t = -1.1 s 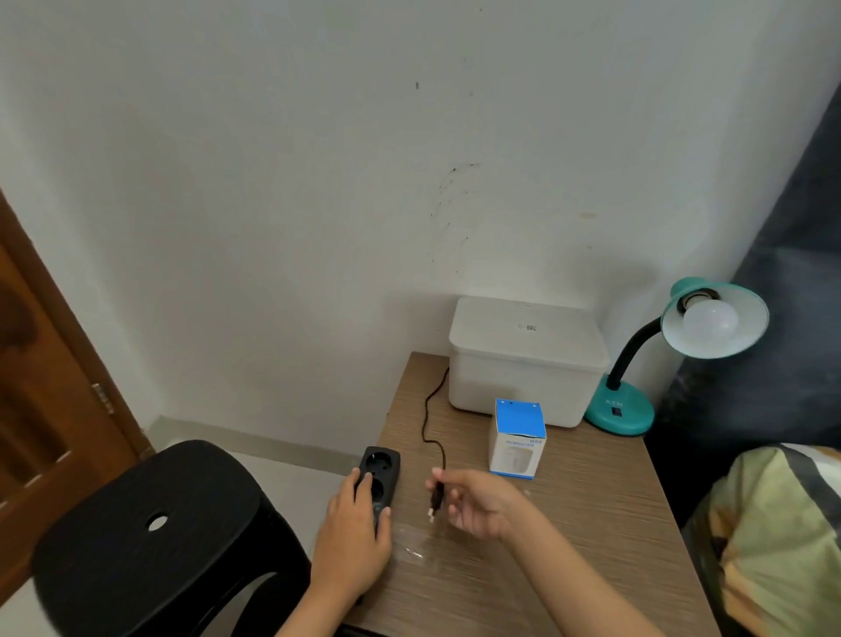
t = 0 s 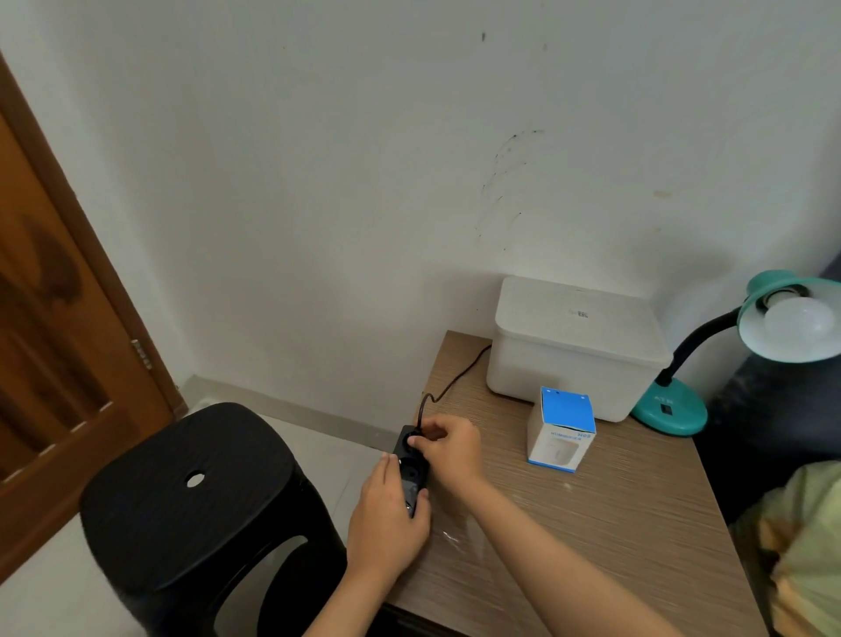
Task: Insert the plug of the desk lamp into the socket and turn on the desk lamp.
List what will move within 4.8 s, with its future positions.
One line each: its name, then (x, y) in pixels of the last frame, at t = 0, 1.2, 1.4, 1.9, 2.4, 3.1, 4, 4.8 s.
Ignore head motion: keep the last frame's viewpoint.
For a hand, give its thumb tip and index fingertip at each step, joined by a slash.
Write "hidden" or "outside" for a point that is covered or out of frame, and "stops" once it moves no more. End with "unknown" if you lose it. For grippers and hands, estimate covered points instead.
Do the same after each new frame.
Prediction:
left hand: (426, 486)/(395, 445) (425, 485)/(395, 445) (425, 486)/(395, 447) (626, 529)/(618, 489) (659, 471)/(642, 432) stops
right hand: (409, 441)/(411, 432) (412, 438)/(419, 440) (412, 443)/(418, 432) (646, 485)/(651, 497) (655, 425)/(668, 407) stops

